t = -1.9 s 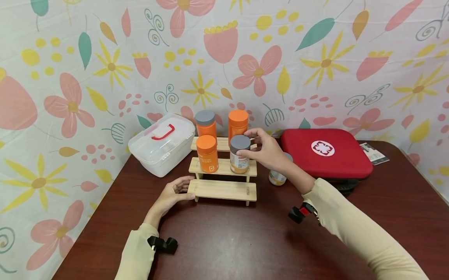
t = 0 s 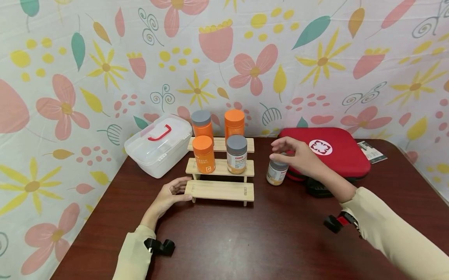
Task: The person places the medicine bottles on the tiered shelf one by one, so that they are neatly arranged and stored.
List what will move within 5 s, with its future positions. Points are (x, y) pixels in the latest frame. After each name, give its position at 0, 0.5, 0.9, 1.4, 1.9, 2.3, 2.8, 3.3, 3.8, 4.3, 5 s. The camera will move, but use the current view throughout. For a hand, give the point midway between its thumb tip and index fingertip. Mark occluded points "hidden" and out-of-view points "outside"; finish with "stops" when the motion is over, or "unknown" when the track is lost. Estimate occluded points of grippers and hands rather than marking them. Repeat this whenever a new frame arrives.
small white-labelled medicine bottle with grey cap: (277, 170) (277, 170) (277, 170) (277, 168) (277, 169) (277, 170) (277, 169) (271, 171) (258, 177) (227, 181) (214, 183)
right hand: (279, 151) (288, 152) (288, 155) (288, 159) (287, 161) (288, 162) (288, 162) (282, 163) (265, 170) (234, 176) (221, 179)

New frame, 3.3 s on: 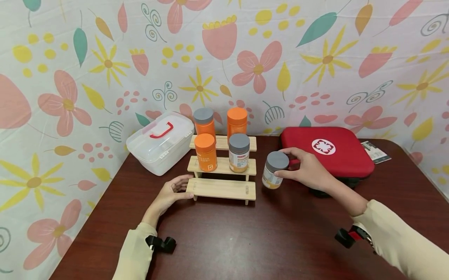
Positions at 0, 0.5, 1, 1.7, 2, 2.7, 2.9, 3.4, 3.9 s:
small white-labelled medicine bottle with grey cap: (274, 170) (261, 176) (230, 180) (217, 182) (212, 180) (210, 178) stops
right hand: (285, 162) (268, 169) (237, 174) (223, 178) (217, 176) (216, 171) stops

